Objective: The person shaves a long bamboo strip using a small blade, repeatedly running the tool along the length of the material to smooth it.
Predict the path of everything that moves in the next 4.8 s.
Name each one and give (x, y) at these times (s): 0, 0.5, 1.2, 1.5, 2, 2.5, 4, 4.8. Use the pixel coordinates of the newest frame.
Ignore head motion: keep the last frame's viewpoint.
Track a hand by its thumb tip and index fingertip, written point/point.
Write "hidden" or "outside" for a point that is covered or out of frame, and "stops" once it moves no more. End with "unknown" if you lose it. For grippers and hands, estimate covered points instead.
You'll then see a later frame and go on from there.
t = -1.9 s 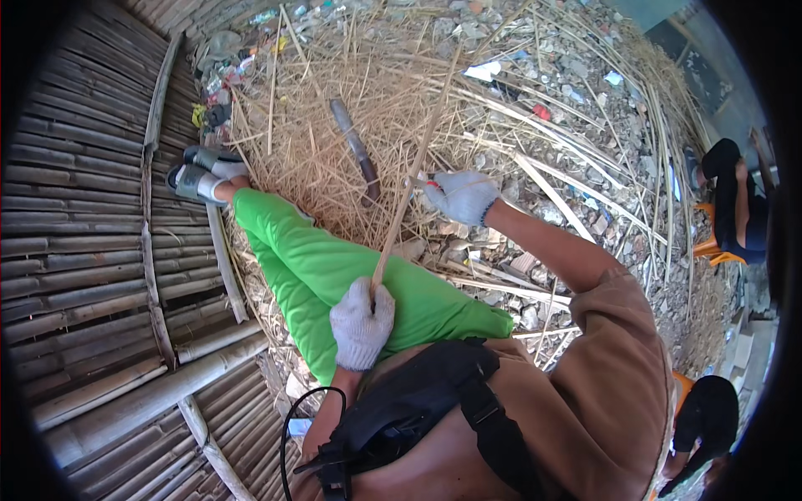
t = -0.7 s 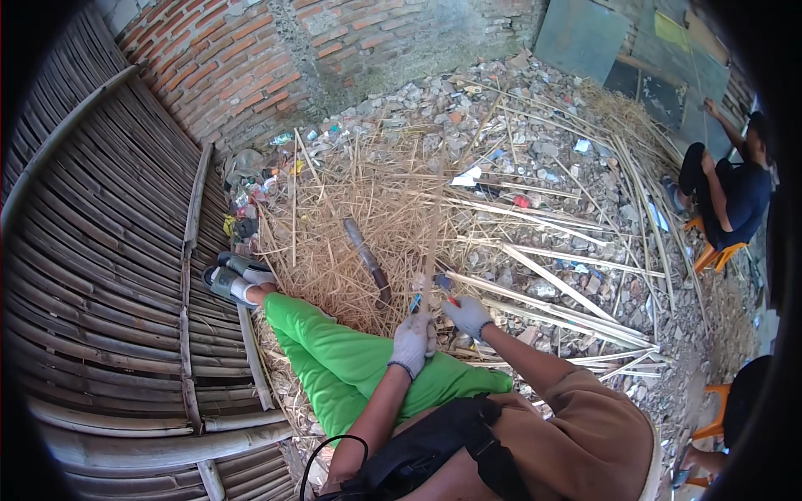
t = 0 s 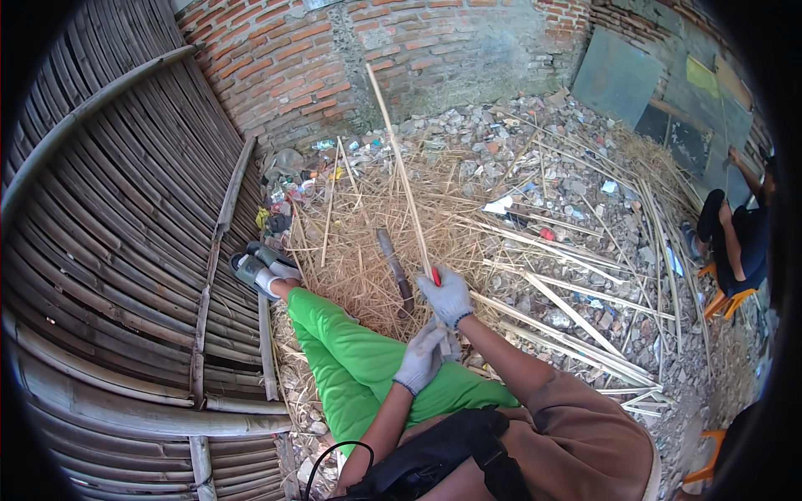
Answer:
long bamboo strip: (403, 178) (392, 248) (398, 270) (404, 268) (425, 163) (428, 247) (459, 168) (469, 209)
small red-handled knife: (436, 276) (447, 310) (455, 337) (458, 328) (466, 273) (474, 335) (479, 283) (462, 288)
left hand: (440, 330)/(447, 325) (417, 326)/(425, 320) (414, 328)/(424, 321) (414, 326)/(423, 319) (410, 329)/(422, 323) (407, 329)/(417, 324) (408, 327)/(419, 321) (452, 344)/(443, 330)
right hand: (419, 281)/(427, 274) (439, 314)/(444, 301) (448, 340)/(453, 337) (451, 329)/(453, 319) (461, 273)/(466, 249) (471, 337)/(477, 321) (477, 285)/(482, 266) (453, 282)/(465, 273)

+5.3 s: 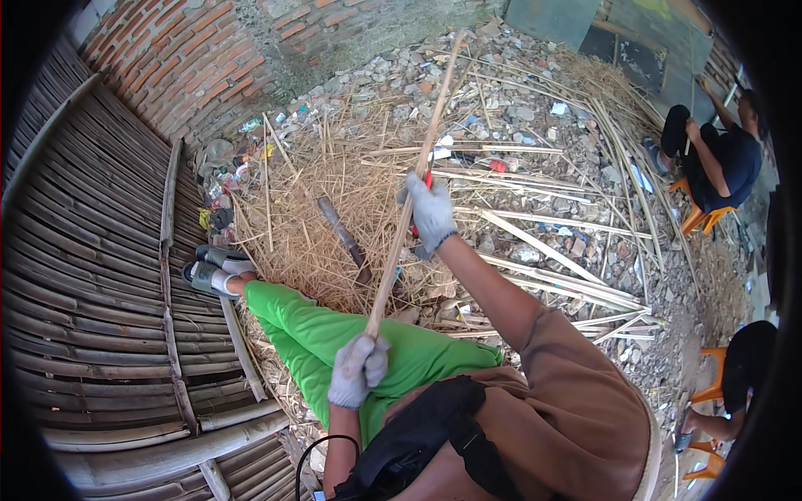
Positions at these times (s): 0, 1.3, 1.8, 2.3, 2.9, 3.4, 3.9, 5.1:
long bamboo strip: (416, 178) (387, 236) (424, 260) (412, 281) (402, 301) (399, 303) (380, 318) (382, 323)
small red-handled knife: (427, 182) (411, 208) (471, 198) (505, 163) (495, 169) (483, 160) (492, 157) (464, 183)
left hand: (369, 338)/(383, 349) (370, 371)/(369, 361) (332, 409)/(327, 408) (300, 422)/(290, 422) (298, 417)/(297, 418) (309, 421)/(306, 422) (280, 430)/(269, 426) (290, 434)/(282, 435)
right hand: (412, 174)/(407, 183) (385, 206)/(387, 218) (457, 189)/(455, 200) (492, 164)/(497, 168) (484, 179)/(491, 185) (471, 163)/(480, 156) (485, 169)/(488, 157) (455, 187)/(467, 186)

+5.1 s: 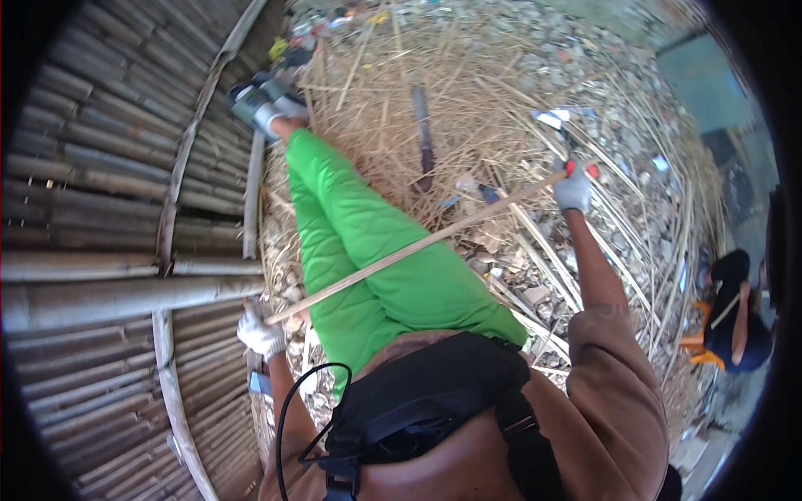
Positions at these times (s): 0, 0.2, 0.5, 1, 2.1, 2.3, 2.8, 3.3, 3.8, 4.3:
long bamboo strip: (426, 242) (430, 240) (440, 229) (425, 235) (423, 241) (371, 250) (358, 115) (347, 76) (410, 40) (463, 81)
small red-handled knife: (569, 165) (563, 172) (573, 163) (582, 140) (569, 175) (570, 145) (474, 223) (478, 235) (444, 162) (457, 119)
left hand: (262, 305)/(254, 303) (255, 312)/(238, 311) (254, 312)/(244, 306) (249, 329)/(245, 324) (252, 313)/(236, 308) (264, 321)/(257, 323) (328, 229)/(329, 229) (330, 151)/(329, 152) (357, 203)/(385, 195) (404, 232)/(397, 215)
right hand: (560, 163)/(569, 169) (555, 169)/(566, 161) (563, 156)/(575, 143) (570, 141)/(581, 138) (562, 172)/(569, 171) (564, 149)/(582, 134) (463, 221)/(471, 217) (463, 233)/(468, 229) (423, 129)/(415, 134) (435, 107)/(423, 115)

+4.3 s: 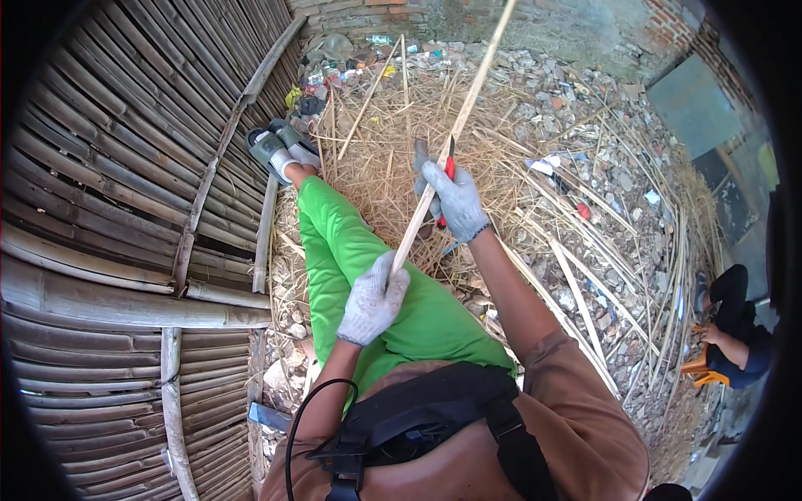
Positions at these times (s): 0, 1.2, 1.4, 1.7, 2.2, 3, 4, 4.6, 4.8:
long bamboo strip: (454, 138) (438, 140) (427, 142) (423, 155) (424, 141) (445, 199) (478, 168) (463, 232) (469, 242)
small red-handled knife: (449, 172) (452, 208) (448, 207) (437, 212) (436, 217) (458, 190) (491, 174) (527, 179) (568, 168)
left hand: (402, 271)/(396, 257) (406, 286)/(419, 288) (400, 287)/(424, 291) (400, 293)/(421, 293) (401, 287)/(399, 281) (382, 307)/(420, 316) (396, 311)/(405, 321) (322, 365)/(315, 346) (320, 371)/(316, 355)
right hand: (430, 162)/(420, 169) (430, 202)/(420, 211) (427, 211)/(412, 212) (411, 216)/(408, 229) (411, 219)/(426, 231) (432, 187)/(422, 194) (470, 161)/(458, 167) (518, 161)/(507, 171) (555, 153)/(546, 159)

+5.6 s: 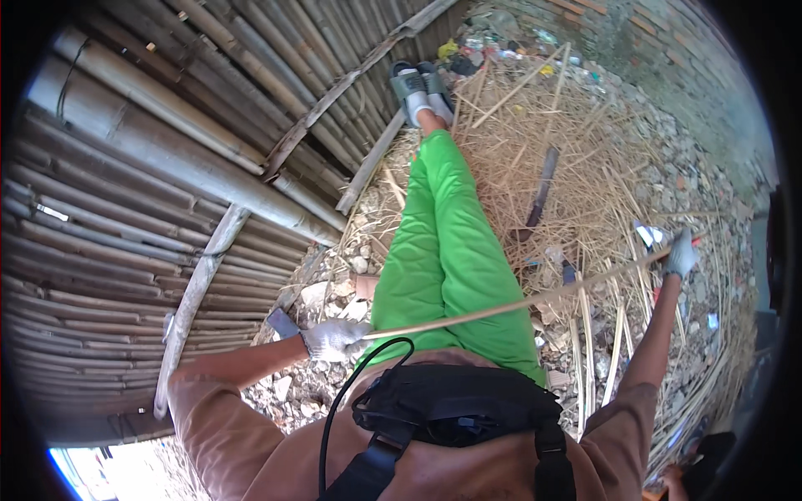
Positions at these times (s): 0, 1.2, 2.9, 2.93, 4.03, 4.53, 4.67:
long bamboo strip: (533, 299) (556, 287) (588, 244) (589, 248) (567, 250) stops
small red-handled knife: (695, 242) (677, 255) (646, 226) (650, 229) (562, 260) (558, 268) (535, 277)
left hand: (362, 347)/(357, 344) (381, 339)/(378, 342) (440, 318)/(434, 330) (443, 319)/(437, 331) (477, 300)/(481, 293) (479, 301)/(480, 288) (477, 301)/(478, 287)
right hand: (677, 223)/(671, 230) (673, 226)/(669, 232) (647, 207)/(632, 204) (650, 208)/(636, 205) (563, 265)/(559, 264) (553, 271)/(553, 279) (541, 279)/(540, 288)

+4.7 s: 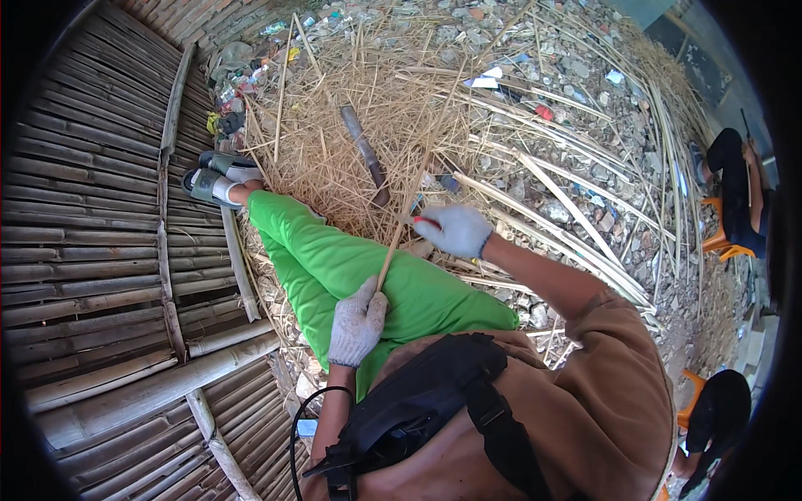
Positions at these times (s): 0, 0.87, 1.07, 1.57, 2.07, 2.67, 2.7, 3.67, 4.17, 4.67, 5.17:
long bamboo strip: (416, 183) (423, 174) (423, 174) (422, 179) (422, 176) (414, 188) (413, 188) (411, 199) (428, 182) (440, 178) (435, 176)
small red-handled knife: (417, 220) (429, 192) (421, 227) (429, 195) (436, 177) (420, 204) (419, 200) (447, 152) (458, 131) (463, 147) (463, 131)
left hand: (380, 296)/(375, 281) (384, 302)/(377, 278) (381, 304)/(374, 279) (383, 304)/(374, 280) (378, 306)/(371, 282) (370, 324)/(361, 304) (368, 325)/(360, 305) (353, 359)/(344, 342) (361, 348)/(350, 328) (373, 338)/(362, 316) (369, 346)/(379, 330)
right hand: (422, 219)/(433, 222) (427, 197)/(438, 199) (423, 228)/(435, 229) (428, 201)/(438, 204) (433, 184)/(442, 187) (419, 211)/(427, 209) (420, 205)/(428, 204) (443, 158)/(452, 167) (441, 133)/(438, 149) (442, 151)/(447, 163) (445, 132)/(442, 150)

